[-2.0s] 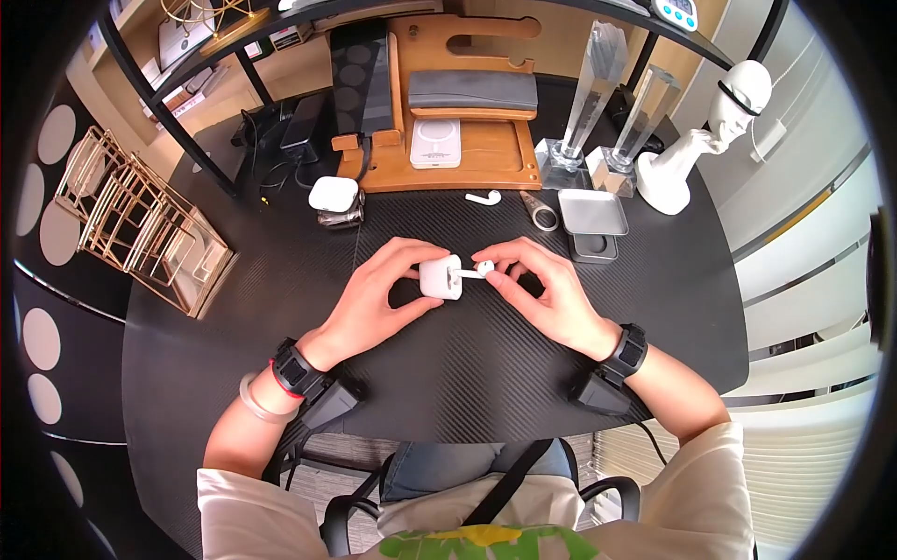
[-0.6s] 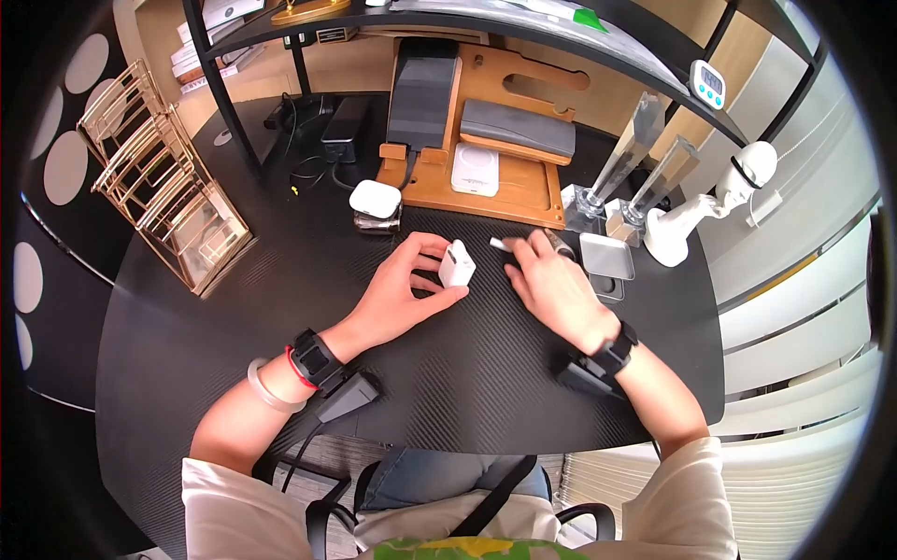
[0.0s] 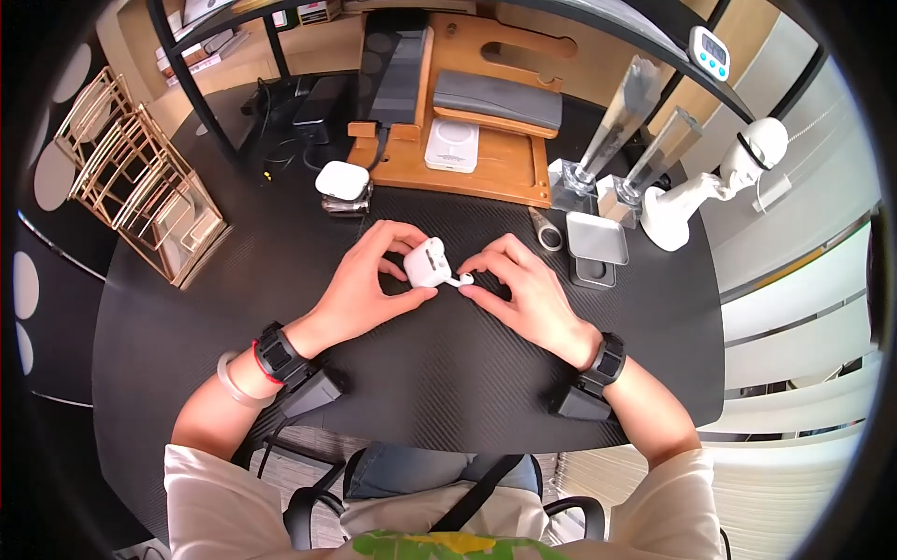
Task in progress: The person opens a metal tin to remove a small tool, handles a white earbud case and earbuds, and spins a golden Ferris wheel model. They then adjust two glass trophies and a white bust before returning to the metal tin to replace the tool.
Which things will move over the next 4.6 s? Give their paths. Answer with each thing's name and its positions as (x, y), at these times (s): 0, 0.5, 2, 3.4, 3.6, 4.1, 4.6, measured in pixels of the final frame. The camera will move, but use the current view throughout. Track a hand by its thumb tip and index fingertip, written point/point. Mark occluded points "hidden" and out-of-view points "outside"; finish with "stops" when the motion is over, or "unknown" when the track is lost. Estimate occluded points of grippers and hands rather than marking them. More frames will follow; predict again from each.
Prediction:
white earbud charging case: (428, 263) (426, 268) (423, 245) (443, 196) (453, 150) stops
left hand: (429, 293)/(424, 242) (425, 295)/(431, 247) (423, 277)/(416, 222) (399, 252)/(397, 212) (403, 256)/(402, 221) (394, 264)/(402, 229) (402, 263)/(400, 220)
right hand: (470, 291)/(471, 267) (474, 291)/(478, 279) (497, 279)/(497, 249) (442, 226)/(456, 187) (443, 169)/(470, 138) (458, 178)/(453, 146) (583, 196)/(599, 186)

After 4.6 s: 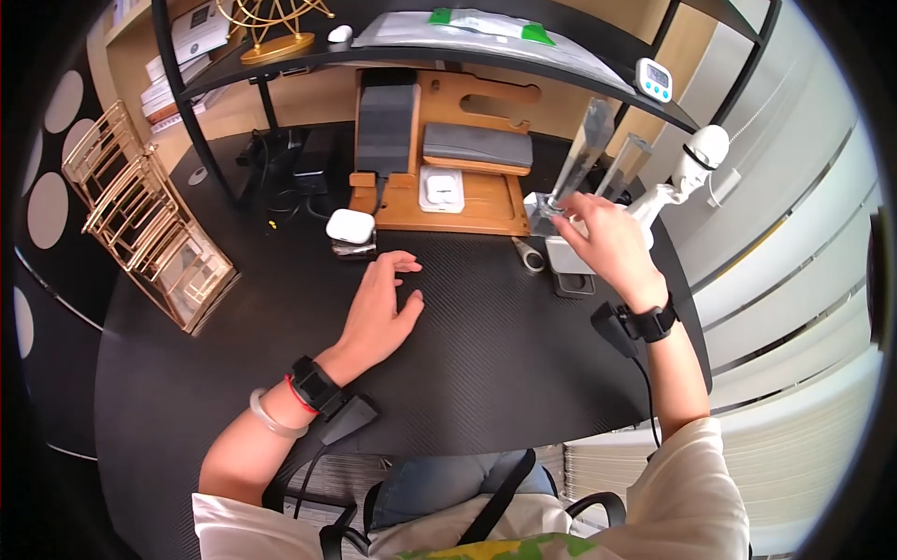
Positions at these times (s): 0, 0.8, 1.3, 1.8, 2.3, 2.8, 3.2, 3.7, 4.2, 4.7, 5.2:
silver metal tin lid: (569, 255) (474, 300) (471, 298) (441, 307) hidden hidden hidden hidden hidden hidden hidden
metal tin base with black foam insert: (575, 283) (575, 283) (571, 261) (484, 306) (471, 310) stops
teardrop-shaped metal ring tool: (528, 255) (528, 255) (528, 255) (528, 255) (529, 254) (528, 270) (533, 278) (536, 278) (492, 310) (467, 319) (469, 317)
left hand: (414, 295)/(410, 257) (429, 296)/(415, 254) (449, 329)/(453, 285) (444, 337)/(445, 277) (449, 340)/(449, 286) (442, 342)/(448, 286) (440, 345)/(448, 292) (444, 348)/(451, 295) (444, 349)/(448, 295) (447, 355)/(448, 295) (447, 345)/(457, 288)
right hand: (560, 221)/(572, 211) (481, 328)/(479, 264) (558, 283)/(590, 240) (501, 336)/(488, 257) (526, 268)/(544, 241) (530, 277)/(533, 260) (527, 279)/(527, 258) (533, 287)/(537, 272) (497, 315)/(485, 294) (487, 333)/(475, 305) (493, 310)/(501, 298)

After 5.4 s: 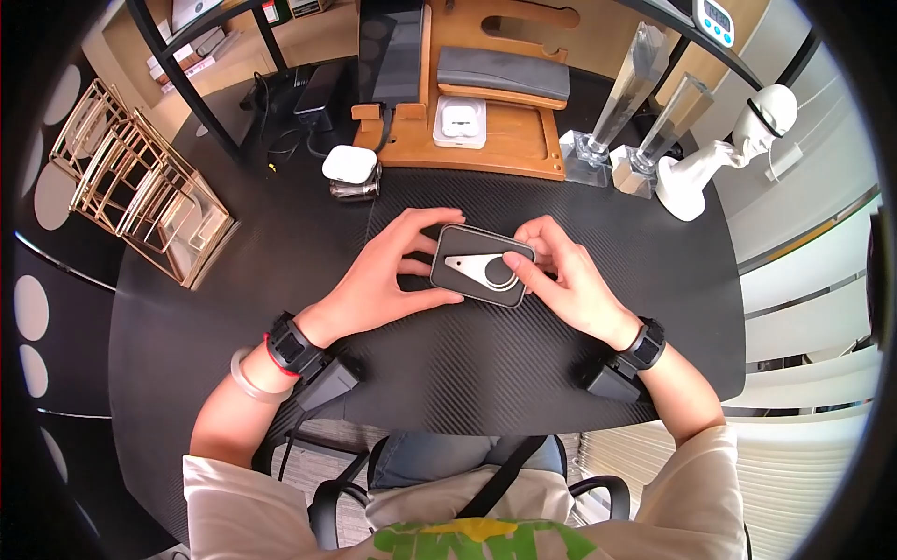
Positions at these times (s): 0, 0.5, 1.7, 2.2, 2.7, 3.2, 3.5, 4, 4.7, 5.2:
silver metal tin lid: hidden (477, 245) (476, 247) (469, 253) (468, 255) (467, 253) (464, 253) (458, 254) (449, 255) (401, 213)
metal tin base with black foam insert: (482, 265) (475, 273) (476, 271) (468, 279) (466, 279) (467, 282) (466, 285) (467, 272) (471, 260) (486, 254)
teardrop-shaped metal ring tool: (481, 267) (476, 281) (476, 279) (475, 284) (473, 284) (470, 285) (470, 287) (470, 272) (477, 270) (489, 257)
left hand: (455, 299)/(463, 225) (452, 273)/(454, 243) (456, 282)/(450, 247) (461, 283)/(456, 248) (458, 291)/(454, 254) (468, 304)/(463, 251) (465, 308)/(460, 259) (460, 283)/(460, 246) (467, 310)/(464, 226) (425, 237)/(401, 173)
right hand: (507, 265)/(519, 247) (499, 276)/(494, 257) (497, 281)/(508, 262) (496, 286)/(497, 261) (501, 285)/(500, 258) (493, 306)/(495, 260) (496, 296)/(494, 261) (492, 282)/(495, 230) (476, 318)/(480, 240) (498, 294)/(507, 226)

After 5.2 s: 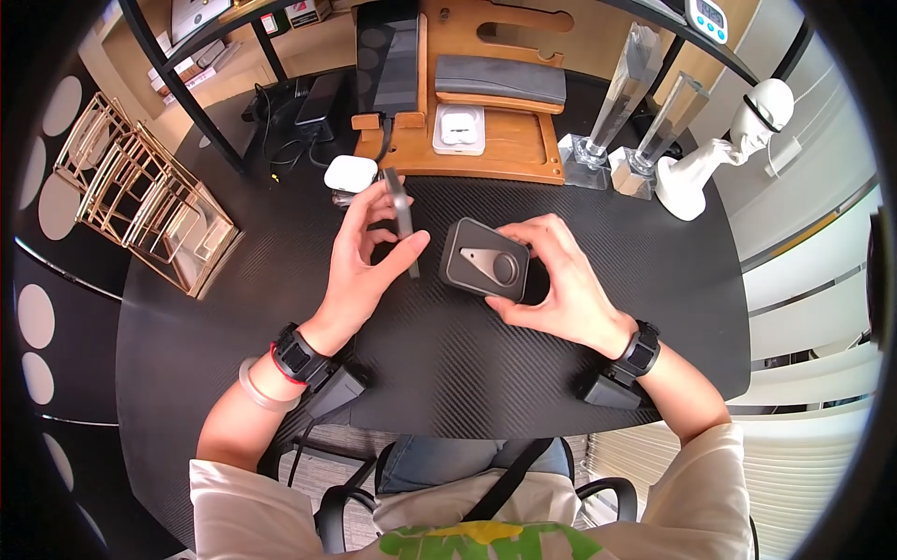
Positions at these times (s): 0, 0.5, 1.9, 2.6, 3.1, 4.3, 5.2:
silver metal tin lid: (402, 221) (463, 278) (473, 286) (470, 260) (473, 275) (464, 260) (460, 288)
metal tin base with black foam insert: (486, 260) (498, 300) (498, 300) (472, 257) (476, 259) (468, 252) (460, 279)
left hand: (425, 245)/(401, 182) (463, 322)/(472, 231) (449, 328)/(452, 247) (417, 233)/(434, 236) (422, 249)/(437, 237) (427, 252)/(438, 224) (461, 305)/(467, 270)
right hand: (499, 299)/(506, 232) (493, 335)/(493, 215) (517, 317)/(502, 243) (507, 303)/(509, 223) (519, 293)/(531, 279) (497, 304)/(492, 241) (496, 303)/(502, 274)

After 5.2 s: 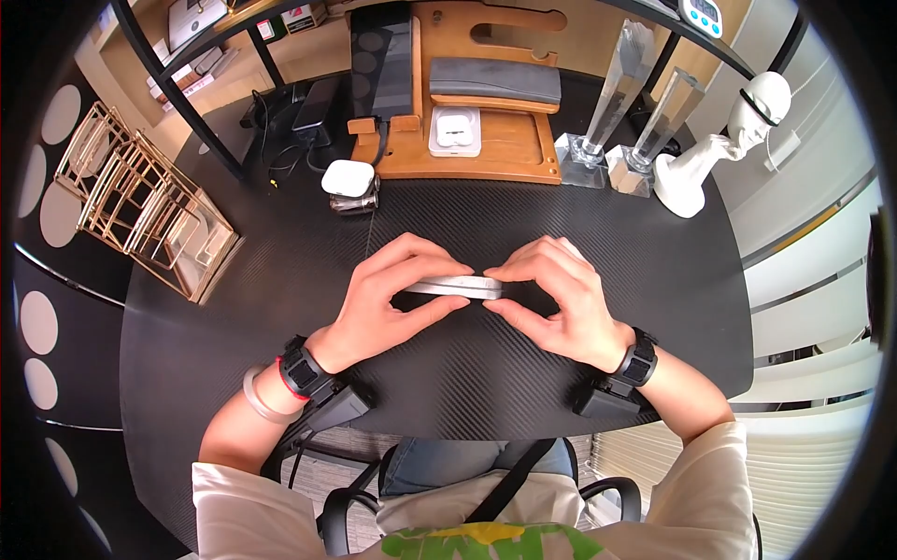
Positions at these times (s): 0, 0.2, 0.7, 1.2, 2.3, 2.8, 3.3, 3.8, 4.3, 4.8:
silver metal tin lid: (455, 290) (449, 291) (446, 293) (472, 234) (517, 180) (516, 151) (508, 134) stops
metal tin base with black foam insert: (455, 281) (449, 283) (452, 293) (475, 252) (521, 191) (517, 159) (509, 140) stops
left hand: (457, 307)/(462, 272) (452, 304)/(458, 277) (433, 258)/(447, 261) (430, 262)/(445, 305) (406, 223)/(422, 273) (427, 243)/(423, 267) (439, 262)/(431, 277) (441, 264)/(433, 278) (442, 267)/(437, 281) (370, 213)/(326, 173)
right hand: (493, 305)/(497, 275) (489, 309)/(491, 273) (494, 298)/(497, 327) (526, 247)/(514, 294) (555, 197)/(561, 237) (539, 170)/(538, 209) (514, 185)/(515, 160) (521, 179)/(517, 159) (510, 191)/(518, 145) (510, 253)/(508, 262)

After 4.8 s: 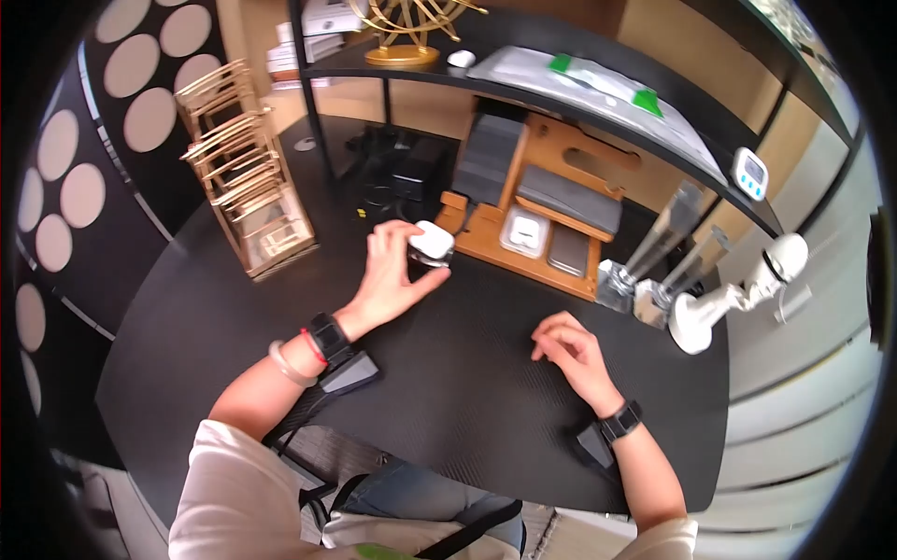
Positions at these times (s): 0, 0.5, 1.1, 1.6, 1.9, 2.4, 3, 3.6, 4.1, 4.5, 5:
left hand: (440, 274)/(418, 230) (429, 253)/(400, 215) (206, 142)/(173, 116) (183, 146)/(171, 127) (189, 160)/(188, 147) (197, 157)/(190, 147) (184, 143)/(178, 124) (177, 143)/(174, 131) (188, 153)/(174, 117) (185, 147)/(168, 125) (180, 144)/(172, 124)
right hand: (539, 344)/(535, 351) (536, 348)/(531, 356) (527, 352)/(525, 362) (522, 353)/(520, 362) stops

